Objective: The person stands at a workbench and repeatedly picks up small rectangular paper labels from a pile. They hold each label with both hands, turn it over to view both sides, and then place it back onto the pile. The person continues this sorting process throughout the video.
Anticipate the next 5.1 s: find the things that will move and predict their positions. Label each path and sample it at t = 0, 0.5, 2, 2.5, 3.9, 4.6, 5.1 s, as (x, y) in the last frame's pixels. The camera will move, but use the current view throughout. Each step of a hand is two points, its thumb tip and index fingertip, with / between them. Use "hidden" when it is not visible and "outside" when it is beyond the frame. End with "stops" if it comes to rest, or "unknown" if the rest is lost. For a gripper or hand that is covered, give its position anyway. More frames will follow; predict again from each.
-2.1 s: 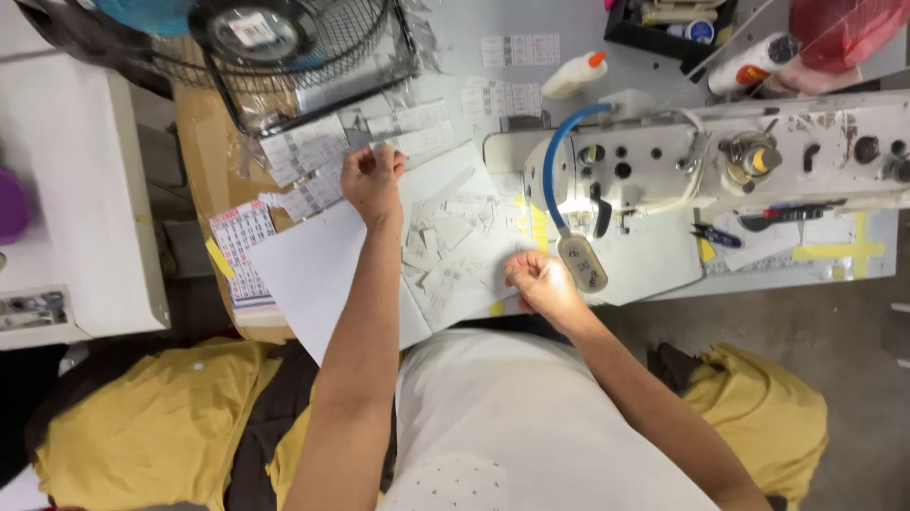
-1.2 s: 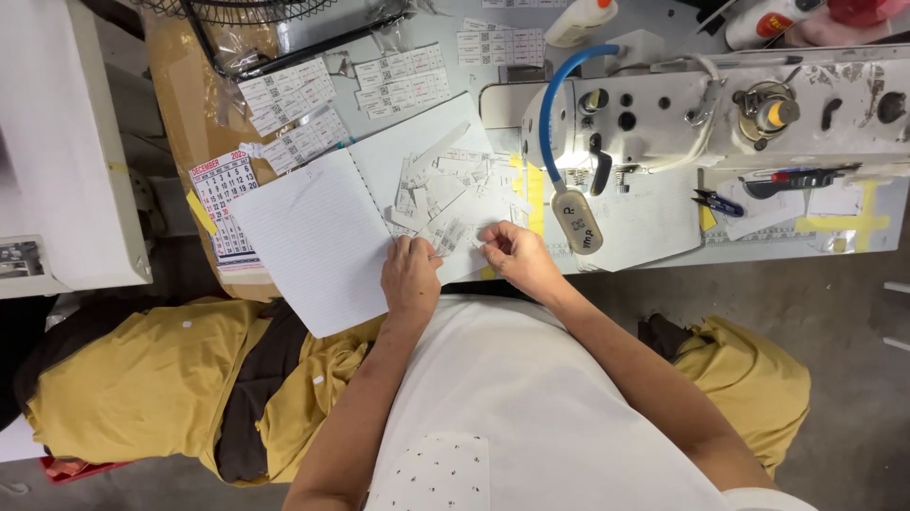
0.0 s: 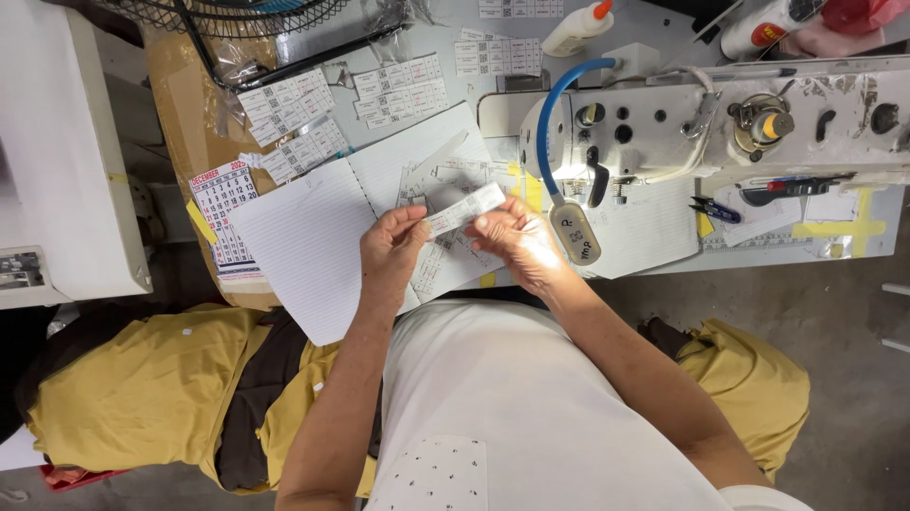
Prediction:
white printed paper label: (464, 210) (481, 266) (452, 206) (451, 203) (396, 102) stops
left hand: (428, 223)/(425, 211) (474, 248)/(458, 218) (416, 210)/(417, 210) (416, 208)/(417, 210) (361, 119)/(356, 122) (445, 275)/(418, 262) (442, 272)/(433, 271)
right hand: (477, 217)/(482, 205) (450, 269)/(467, 274) (483, 210)/(484, 207) (485, 209)/(486, 202) (495, 224)/(488, 216) (490, 246)/(485, 235) (464, 270)/(472, 258)

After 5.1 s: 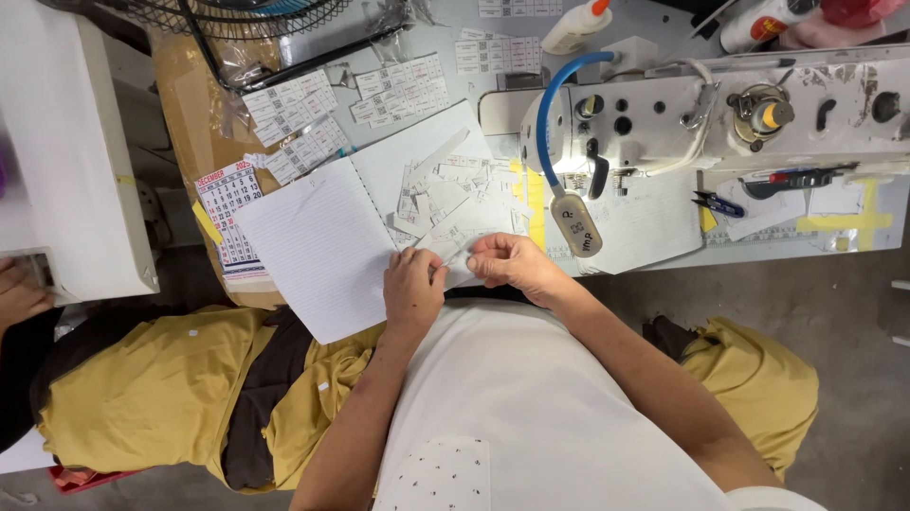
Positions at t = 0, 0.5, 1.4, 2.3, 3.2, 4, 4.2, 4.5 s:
white printed paper label: (455, 258) (469, 220) (486, 237) (448, 221) (460, 213) (450, 206) (430, 171) (402, 112)
left hand: (445, 269)/(437, 269) (467, 247)/(448, 229) (436, 242)/(435, 184) (445, 210)/(441, 199) (417, 214)/(415, 203) (409, 212)/(406, 204) (397, 178)/(390, 172) (368, 128)/(362, 124)
right hand: (467, 266)/(474, 254) (462, 226)/(473, 235) (477, 221)/(471, 235) (451, 246)/(457, 246) (475, 223)/(482, 203) (485, 208)/(486, 200) (485, 209)/(486, 202) (490, 220)/(489, 214)

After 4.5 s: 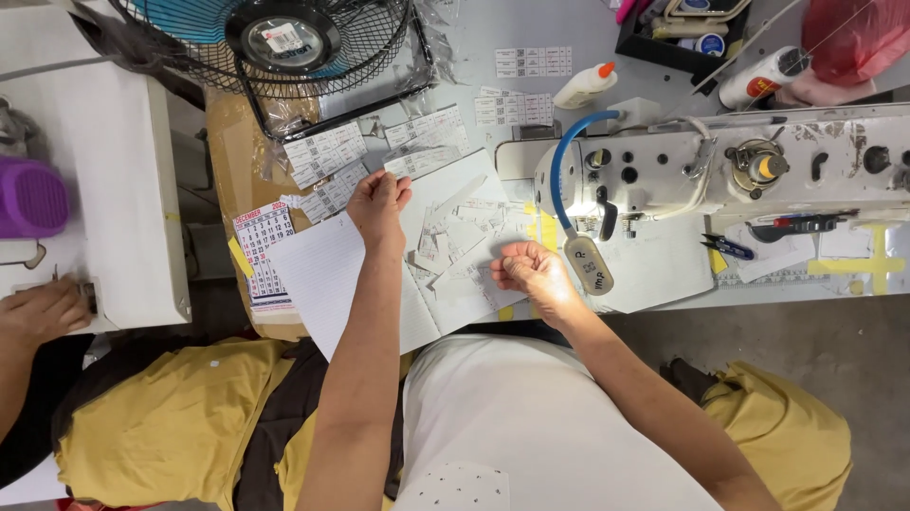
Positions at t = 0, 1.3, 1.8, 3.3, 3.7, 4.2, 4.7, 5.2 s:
white printed paper label: (424, 160) (414, 137) stops
white printed paper label: hidden hidden hidden (455, 257) (470, 270) (470, 264) (458, 246) (425, 246)
left hand: (393, 174)/(387, 170) (456, 276)/(448, 264) (433, 262)/(429, 259) (433, 260)/(441, 254) (451, 288)/(454, 277) (448, 301)/(455, 268) (442, 253)/(443, 267) (427, 252)/(422, 248)
right hand: (504, 259)/(503, 254) (506, 276)/(503, 267) (519, 272)/(515, 262) (472, 262)/(476, 258) (463, 259)/(465, 267) (482, 258)/(480, 247) (490, 249)/(492, 247) (488, 254)/(490, 224)

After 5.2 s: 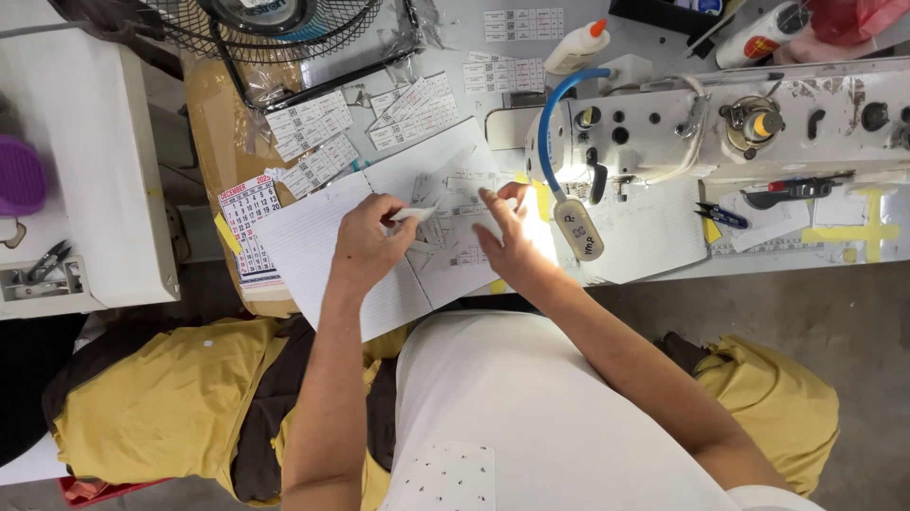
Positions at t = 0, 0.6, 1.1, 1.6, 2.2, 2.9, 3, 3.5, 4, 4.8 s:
white printed paper label: (414, 214) (476, 202) (471, 204) (472, 205) (461, 203) (455, 205) (453, 204) (450, 210) (448, 212) (442, 213)
left hand: (415, 221)/(410, 217) (446, 215)/(440, 201) (435, 212)/(428, 204) (436, 213)/(429, 203) (426, 211)/(420, 202) (426, 210)/(419, 198) (425, 210)/(418, 199) (421, 213)/(419, 208) (417, 216)/(415, 210) (412, 218)/(410, 212)
right hand: (479, 223)/(480, 192) (468, 197)/(469, 203) (467, 202)/(469, 201) (468, 204)/(469, 201) (469, 210)/(469, 198) (471, 215)/(466, 199) (474, 217)/(465, 197) (472, 211)/(466, 206) (467, 213)/(463, 209) (461, 216)/(461, 210)

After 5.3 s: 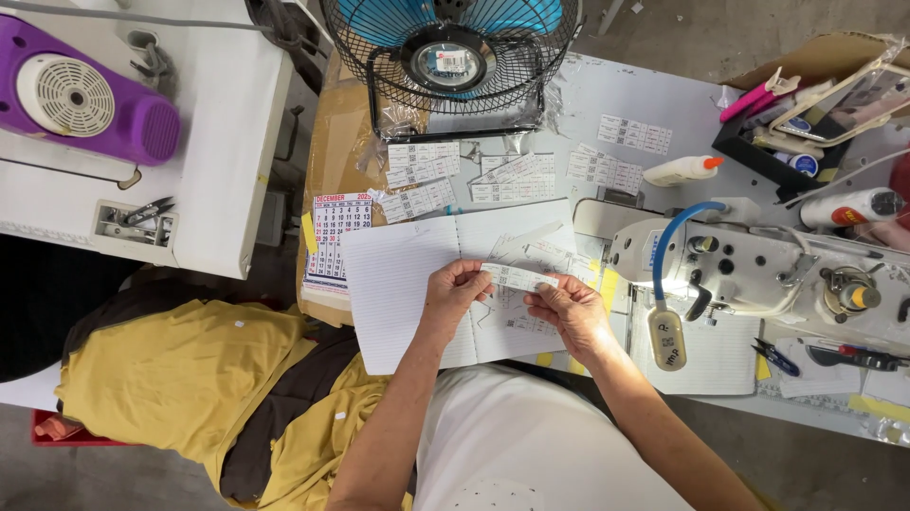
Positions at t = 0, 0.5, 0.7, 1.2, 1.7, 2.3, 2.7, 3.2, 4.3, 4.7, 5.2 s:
white printed paper label: (520, 278) (520, 276) (520, 278) (518, 276) (428, 213) (414, 197) stops
left hand: (491, 275)/(487, 267) (491, 275)/(488, 268) (491, 276)/(488, 268) (489, 275)/(487, 268) (409, 225)/(402, 220) (402, 222)/(389, 210) (393, 240)/(378, 222) (498, 293)/(495, 291) (511, 277)/(513, 254) (519, 334)/(519, 305) (512, 307)/(512, 291)
right hand: (540, 287)/(539, 283) (541, 285)/(541, 283) (542, 286)/(541, 283) (541, 286)/(541, 284) (539, 289)/(537, 283) (549, 327)/(547, 323) (542, 339)/(538, 332) (543, 338)/(539, 329) (561, 327)/(581, 311) (553, 323)/(557, 318) (563, 324)/(565, 325)

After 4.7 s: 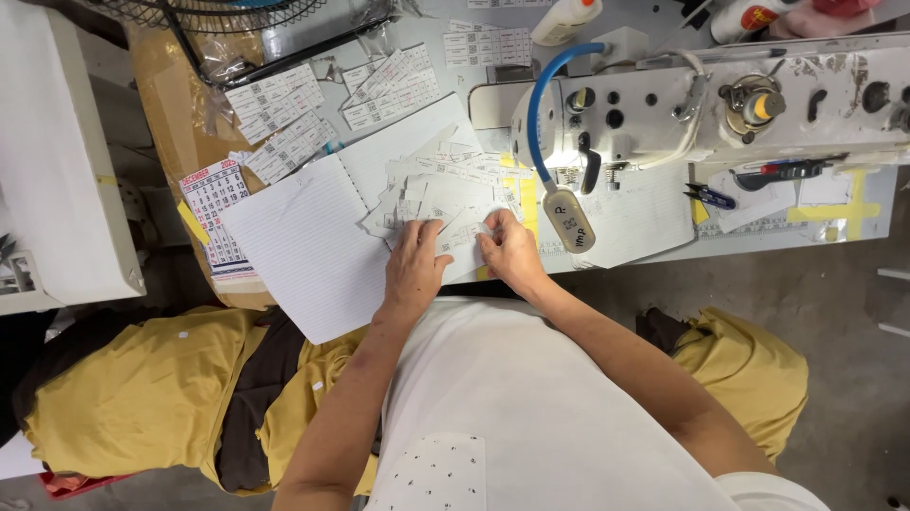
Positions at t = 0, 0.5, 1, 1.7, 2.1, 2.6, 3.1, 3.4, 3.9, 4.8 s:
small bunch of white printed paper labels: hidden hidden (455, 218) (449, 208) (462, 200) (463, 229) (456, 221) (451, 217) (444, 216) (441, 213)
left hand: (450, 259)/(439, 230) (434, 234)/(429, 217) (432, 227)/(421, 214) (411, 204)/(413, 207) (405, 201)/(409, 182) (441, 232)/(473, 242) (441, 225)/(441, 228) (428, 218)/(431, 234) (419, 219)/(424, 237) (414, 217)/(417, 235)
right hand: (481, 237)/(485, 231) (490, 234)/(493, 235) (479, 236)/(494, 214) (469, 222)/(475, 210) (493, 193)/(490, 195) (476, 251)/(473, 238) (486, 225)/(484, 216) (482, 221)/(482, 204) (472, 218)/(476, 200) (489, 201)/(481, 209)

